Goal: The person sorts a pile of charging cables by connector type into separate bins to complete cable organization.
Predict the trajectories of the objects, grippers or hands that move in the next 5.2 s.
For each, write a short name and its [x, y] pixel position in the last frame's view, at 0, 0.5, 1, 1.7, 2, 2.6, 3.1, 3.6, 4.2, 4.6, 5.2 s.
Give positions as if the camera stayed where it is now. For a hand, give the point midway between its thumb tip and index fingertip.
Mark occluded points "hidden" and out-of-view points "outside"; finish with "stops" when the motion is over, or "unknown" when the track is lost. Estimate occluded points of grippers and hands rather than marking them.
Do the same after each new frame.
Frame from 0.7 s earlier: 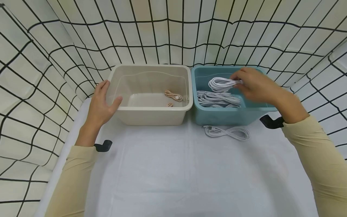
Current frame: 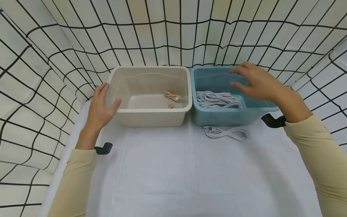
coiled white charging cable: [227, 133] [227, 133] [227, 133] [227, 133] [227, 133] [224, 133] [222, 134] [220, 136] [220, 141] [223, 139] [224, 133]
right hand: [223, 81] [229, 87] [229, 103] [221, 125] [217, 129] [215, 132] [215, 134] [214, 137] [216, 140] [220, 138] [222, 133]

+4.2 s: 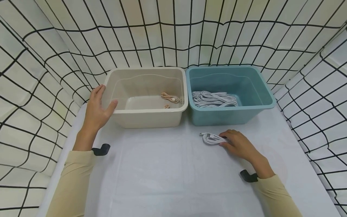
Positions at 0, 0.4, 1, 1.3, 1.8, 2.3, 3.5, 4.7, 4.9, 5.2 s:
coiled white charging cable: [216, 139] [218, 137] [219, 130] [218, 127] [217, 120] [218, 106] hidden hidden hidden hidden
right hand: [213, 140] [216, 137] [218, 132] [218, 129] [218, 121] [220, 108] [217, 88] [224, 123] [222, 125] [221, 128]

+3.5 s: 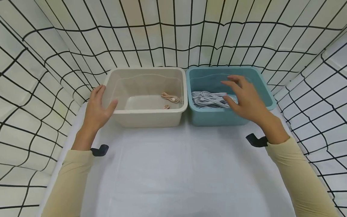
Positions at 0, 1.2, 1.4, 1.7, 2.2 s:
right hand: [216, 90] [224, 124] [221, 126] [220, 129] [225, 135]

